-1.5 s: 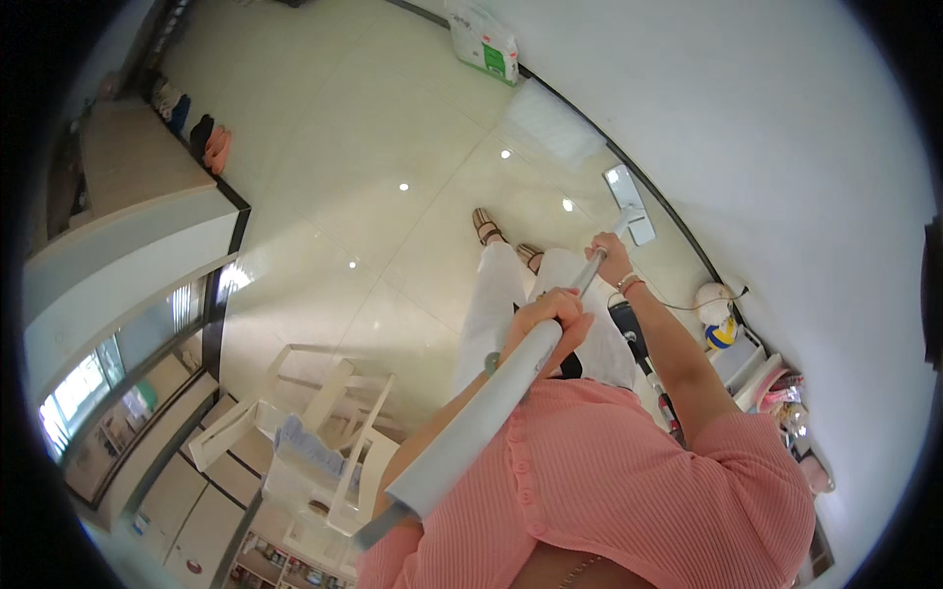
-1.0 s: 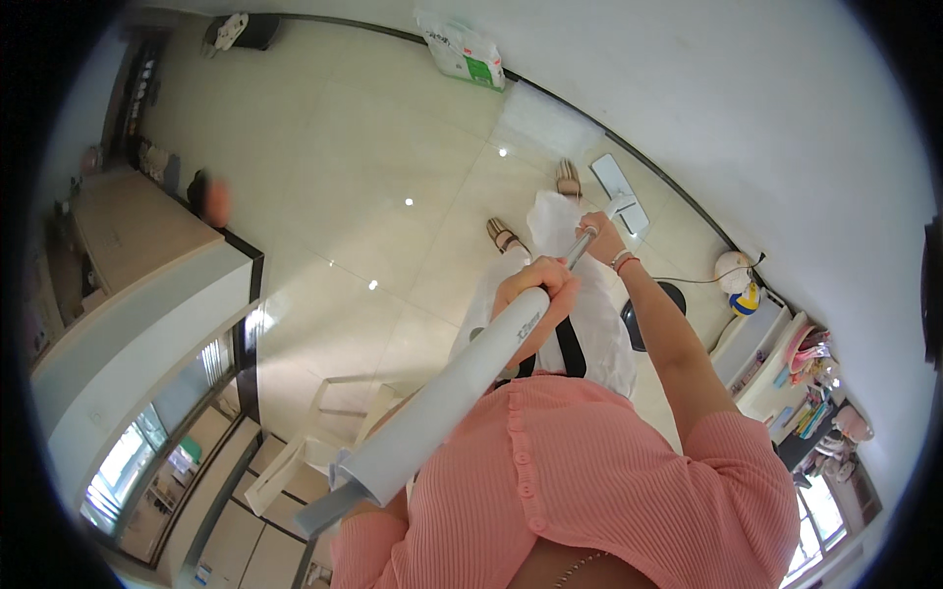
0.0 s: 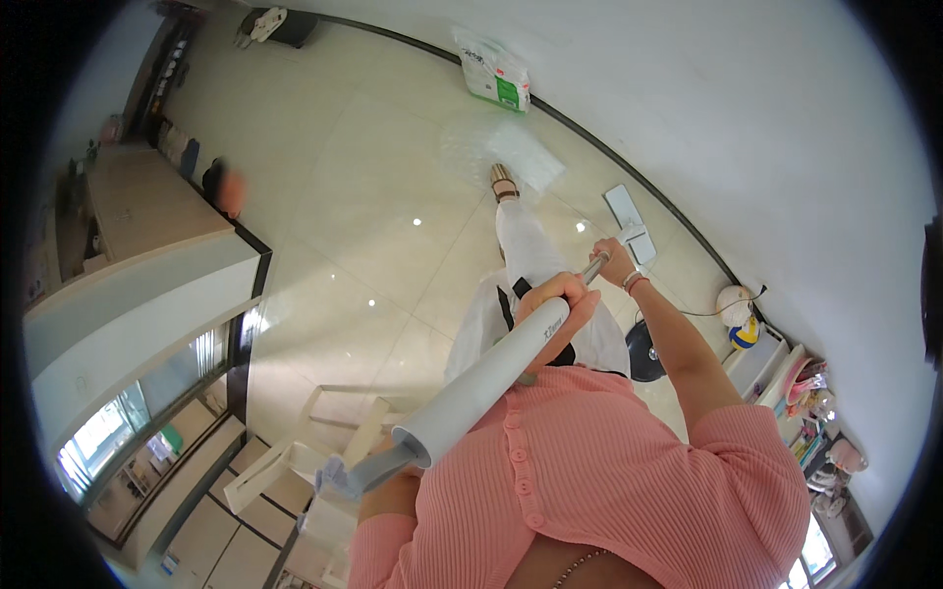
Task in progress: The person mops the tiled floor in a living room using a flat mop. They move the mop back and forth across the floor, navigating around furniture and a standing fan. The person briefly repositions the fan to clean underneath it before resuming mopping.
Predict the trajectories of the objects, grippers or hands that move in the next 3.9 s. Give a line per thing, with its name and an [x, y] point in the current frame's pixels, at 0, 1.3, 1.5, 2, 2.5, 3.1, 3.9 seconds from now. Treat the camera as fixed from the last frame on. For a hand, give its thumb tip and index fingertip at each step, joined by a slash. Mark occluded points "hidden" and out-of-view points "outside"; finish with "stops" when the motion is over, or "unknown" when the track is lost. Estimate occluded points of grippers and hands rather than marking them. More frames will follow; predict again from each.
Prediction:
white flat mop: [588, 272] [559, 269] [547, 255] [539, 270] [486, 387] [435, 478] [558, 362]
left hand: [592, 298]/[574, 309] [547, 297]/[532, 310] [539, 292]/[522, 315] [518, 311]/[511, 339] [457, 463]/[456, 479] [413, 556]/[419, 565] [546, 429]/[533, 442]
right hand: [591, 257]/[598, 259] [571, 250]/[577, 248] [559, 227]/[559, 224] [549, 236]/[548, 235] [500, 339]/[500, 334] [449, 449]/[448, 441] [569, 317]/[570, 315]

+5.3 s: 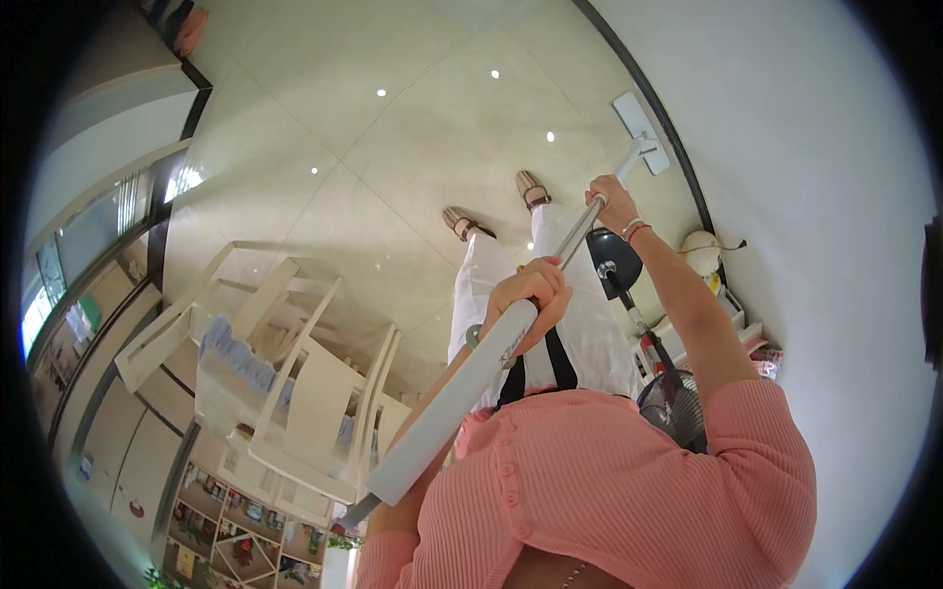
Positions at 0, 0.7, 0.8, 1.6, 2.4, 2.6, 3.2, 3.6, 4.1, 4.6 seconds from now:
white flat mop: [576, 236] [301, 347] [302, 347] [579, 251] [604, 273] [522, 300] [366, 340] [432, 346] [561, 283] [416, 338]
left hand: [558, 294]/[538, 306] [267, 469]/[265, 478] [267, 472]/[266, 480] [539, 321]/[529, 337] [603, 330]/[589, 341] [480, 383]/[464, 395] [338, 479]/[321, 488] [387, 477]/[375, 478] [541, 367]/[527, 378] [379, 458]/[371, 479]
right hand: [586, 198]/[590, 196] [327, 314]/[327, 307] [324, 316]/[324, 309] [576, 226]/[579, 219] [603, 245]/[605, 235] [525, 264]/[528, 257] [366, 298]/[365, 288] [439, 304]/[441, 296] [567, 237]/[567, 229] [410, 288]/[413, 279]

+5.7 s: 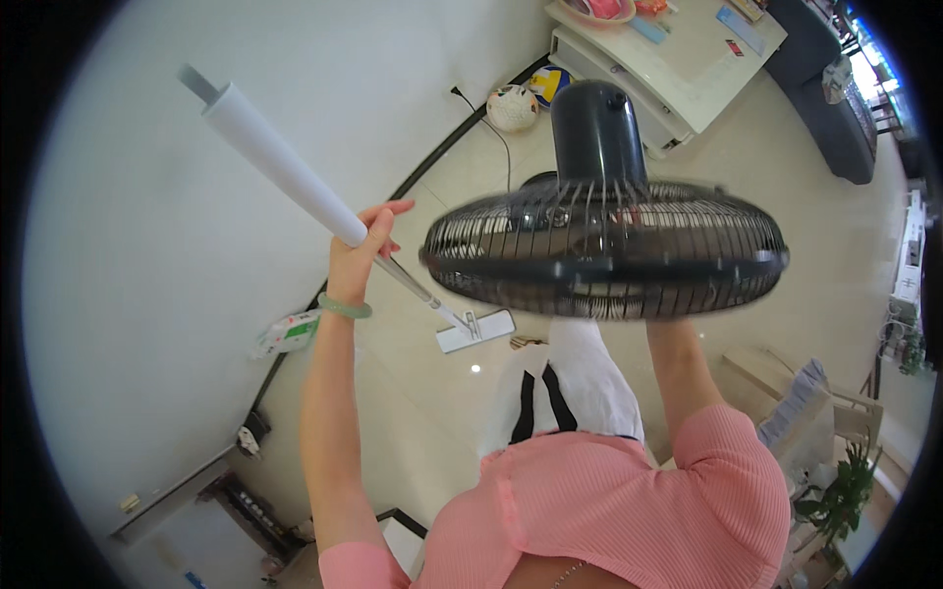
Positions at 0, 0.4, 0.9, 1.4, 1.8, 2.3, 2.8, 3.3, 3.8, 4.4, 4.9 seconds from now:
white flat mop: [390, 267] [391, 202] [409, 206] [411, 215] [422, 239] [422, 241] [449, 263] [436, 292] [424, 364] [402, 365] [390, 305]
black standing fan: [597, 228] [574, 261] [567, 245] [555, 191] [539, 160] [560, 155] [585, 145] [569, 114] [570, 116] [570, 116] [541, 101]
left hand: [388, 211]/[403, 209] [428, 189]/[441, 193] [446, 201]/[455, 208] [451, 207]/[457, 209] [461, 235]/[458, 234] [439, 203]/[447, 199] [479, 205]/[486, 196] [458, 229]/[469, 230] [402, 332]/[402, 361] [379, 322]/[386, 344] [408, 190]/[410, 177]
right hand: [623, 227]/[630, 212] [586, 214]/[584, 194] [570, 201]/[563, 172] [556, 166]/[544, 148] [568, 164]/[557, 151] [585, 183]/[576, 174] [607, 202]/[593, 194] [618, 161]/[604, 156] [489, 291]/[488, 285] [449, 199]/[463, 186] [478, 156]/[482, 137]

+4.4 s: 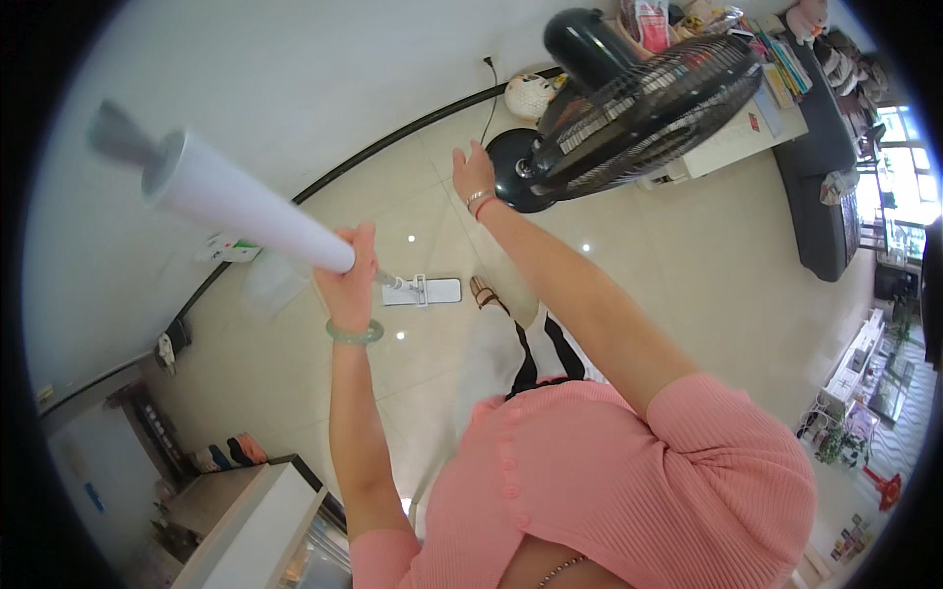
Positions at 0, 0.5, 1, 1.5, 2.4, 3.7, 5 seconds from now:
white flat mop: [374, 274] [378, 215] [385, 172] [359, 178] [323, 148] [593, 252] [509, 354]
black standing fan: [589, 115] [572, 93] [582, 111] [570, 111] [540, 87] [522, 121] [522, 121]
left hand: [368, 224]/[365, 248] [446, 110]/[449, 102] [448, 71]/[445, 72] [408, 73]/[409, 71] [337, 102]/[348, 98] [665, 292]/[634, 284] [509, 407]/[498, 423]
right hand: [453, 148]/[468, 142] [489, 122]/[499, 107] [576, 129]/[583, 118] [579, 133]/[581, 118] [539, 99]/[535, 86] [560, 240]/[572, 242] [515, 326]/[508, 321]

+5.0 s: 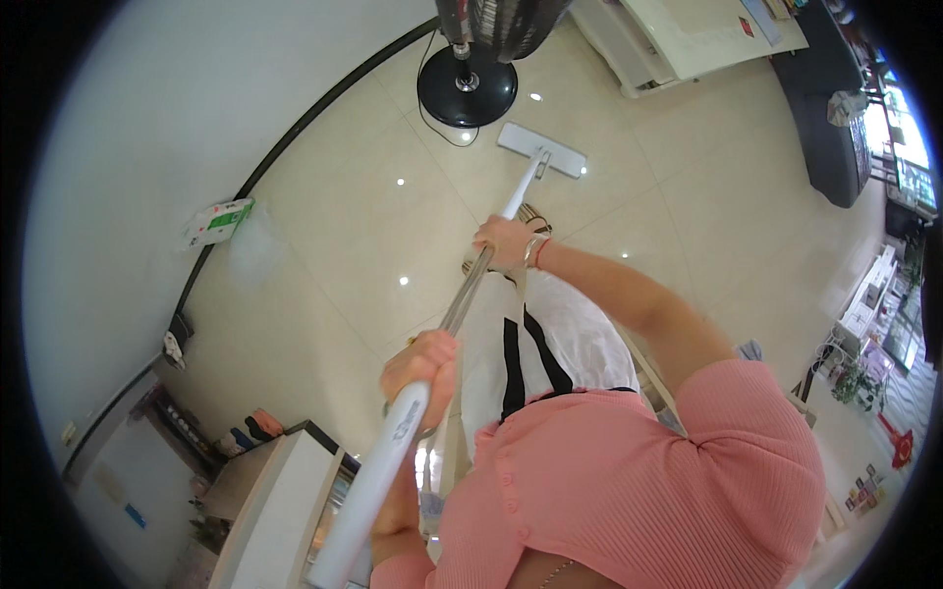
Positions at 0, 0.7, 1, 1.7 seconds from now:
white flat mop: [469, 289] [439, 356] [555, 220] [559, 118]
left hand: [448, 358]/[434, 380] [427, 453]/[417, 464] [568, 280]/[558, 291] [595, 149]/[583, 161]
right hand: [486, 255]/[479, 250] [460, 312]/[456, 312] [558, 187]/[554, 189] [548, 99]/[548, 99]

